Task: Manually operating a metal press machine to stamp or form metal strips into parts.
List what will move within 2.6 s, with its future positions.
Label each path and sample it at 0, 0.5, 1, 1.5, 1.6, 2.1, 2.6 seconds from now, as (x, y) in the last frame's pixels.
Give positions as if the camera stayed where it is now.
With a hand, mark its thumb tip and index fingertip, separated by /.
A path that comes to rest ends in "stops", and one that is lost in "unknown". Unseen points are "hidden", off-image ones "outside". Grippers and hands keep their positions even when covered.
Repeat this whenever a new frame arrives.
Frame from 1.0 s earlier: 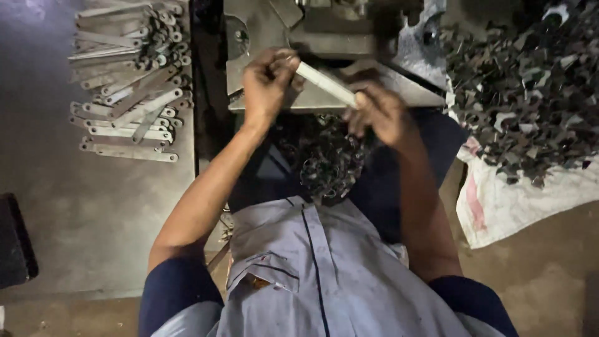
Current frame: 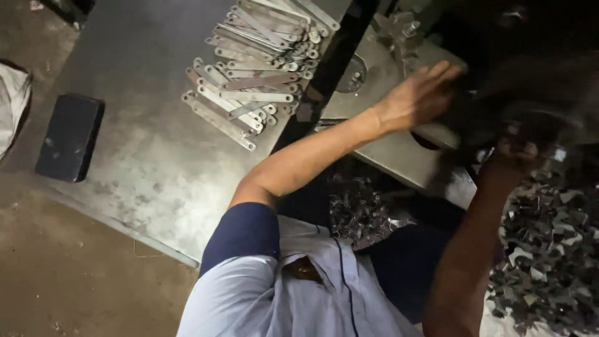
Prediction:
brownish metal strip: hidden hidden hidden hidden hidden (417, 125) (441, 108)
left hand: (440, 112)/(443, 100) (425, 112)/(434, 97) (224, 84)/(227, 82) (248, 87)/(241, 83) (233, 75)/(234, 75) (411, 99)/(414, 95) (421, 100)/(420, 89)
right hand: (505, 139)/(514, 139) (506, 140)/(525, 134) (483, 198)/(475, 201) (480, 191)/(482, 187) (477, 192)/(480, 188) (447, 141)/(457, 132) (515, 140)/(508, 128)

